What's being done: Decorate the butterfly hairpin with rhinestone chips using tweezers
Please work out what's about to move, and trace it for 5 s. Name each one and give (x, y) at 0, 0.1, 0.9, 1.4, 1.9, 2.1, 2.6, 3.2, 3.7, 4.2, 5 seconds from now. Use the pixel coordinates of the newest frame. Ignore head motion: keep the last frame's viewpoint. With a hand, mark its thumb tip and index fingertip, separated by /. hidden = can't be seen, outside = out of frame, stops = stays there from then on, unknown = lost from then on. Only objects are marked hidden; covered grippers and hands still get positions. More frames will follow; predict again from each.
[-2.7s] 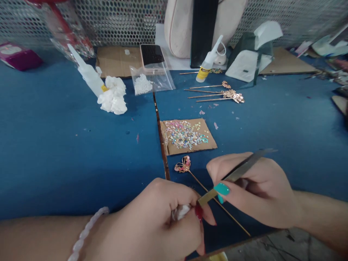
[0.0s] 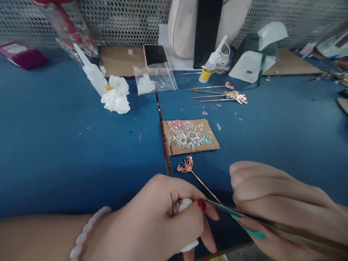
metal tweezers: hidden (274, 225) (224, 171) (219, 173) (219, 174) (220, 173) (221, 172) (222, 173) (224, 174) stops
left hand: (201, 221)/(209, 230) (200, 219)/(208, 229) (199, 220)/(208, 247) (191, 223)/(204, 231) (196, 227)/(207, 246) (189, 219)/(207, 238) (185, 221)/(203, 232) (185, 220)/(204, 228) (191, 223)/(206, 235) (187, 223)/(204, 243) (189, 217)/(206, 246)

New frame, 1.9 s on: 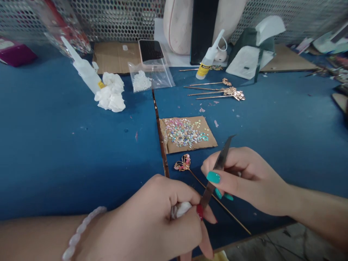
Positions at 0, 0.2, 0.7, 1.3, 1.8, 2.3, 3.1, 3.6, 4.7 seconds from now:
metal tweezers: (216, 171) (217, 171) (218, 170) (219, 170) (221, 171) (221, 171) (222, 171) (224, 170) (227, 170)
left hand: (193, 225)/(204, 245) (187, 218)/(204, 236) (183, 219)/(201, 230) (182, 219)/(201, 226) (188, 222)/(203, 232) (184, 221)/(202, 241) (187, 216)/(203, 244) (189, 222)/(206, 239) (194, 219)/(207, 238)
right hand: (204, 178)/(225, 194) (202, 182)/(224, 195) (204, 177)/(225, 195) (205, 177)/(226, 196) (205, 177)/(231, 193) (207, 176)/(229, 195) (209, 176)/(228, 196) (210, 177)/(229, 197) (211, 180)/(235, 199)

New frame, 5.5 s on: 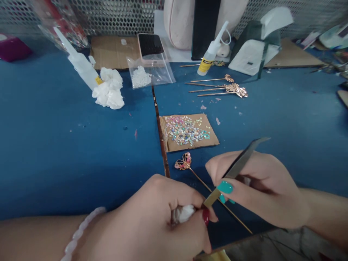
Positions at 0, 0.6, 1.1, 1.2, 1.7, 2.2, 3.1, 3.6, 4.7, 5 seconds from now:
metal tweezers: (234, 170) (239, 163) (249, 169) (260, 172) (259, 175) (263, 174) (269, 194) (274, 194) (269, 192) (269, 191)
small crumpled white tissue: (185, 214) (184, 209) (181, 202) (180, 199) (181, 203) stops
left hand: (187, 218)/(199, 244) (191, 216)/(202, 237) (207, 203)/(207, 231) (203, 200)/(207, 220) (207, 209)/(208, 229) (206, 213)/(208, 225) (207, 207)/(200, 216) (191, 201)/(198, 210) (194, 204)/(195, 205) (196, 207)/(199, 210)
right hand: (216, 181)/(236, 201) (223, 171)/(235, 193) (233, 179)/(224, 189) (235, 186)/(230, 202) (233, 174)/(225, 176) (237, 175)/(229, 178) (237, 199)/(235, 211) (243, 201)/(245, 215) (250, 205)/(247, 215) (247, 203)/(243, 212)

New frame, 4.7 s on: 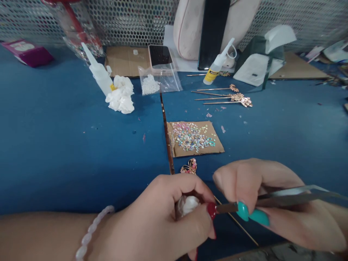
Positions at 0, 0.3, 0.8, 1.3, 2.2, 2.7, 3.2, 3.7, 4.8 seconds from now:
metal tweezers: (275, 200) (274, 199) (273, 199) (275, 198) (285, 221) (294, 222) (287, 220) (289, 219) (240, 135)
left hand: (200, 209)/(200, 211) (202, 212)/(204, 216) (200, 209)/(198, 211) (200, 211)/(199, 207) (205, 217)/(205, 208) (208, 215)/(207, 208) (206, 217)/(208, 214) (207, 217)/(207, 212) (220, 237)/(219, 225)
right hand: (256, 211)/(254, 222) (254, 209)/(250, 219) (251, 209)/(253, 221) (251, 205)/(252, 220) (253, 221)/(247, 230) (254, 221)/(251, 232) (258, 224)/(256, 234) (258, 225)/(259, 235) (241, 135)/(234, 125)

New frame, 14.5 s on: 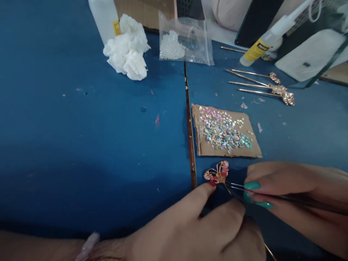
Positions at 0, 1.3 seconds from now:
left hand: (264, 243)/(252, 240) (271, 253)/(252, 241)

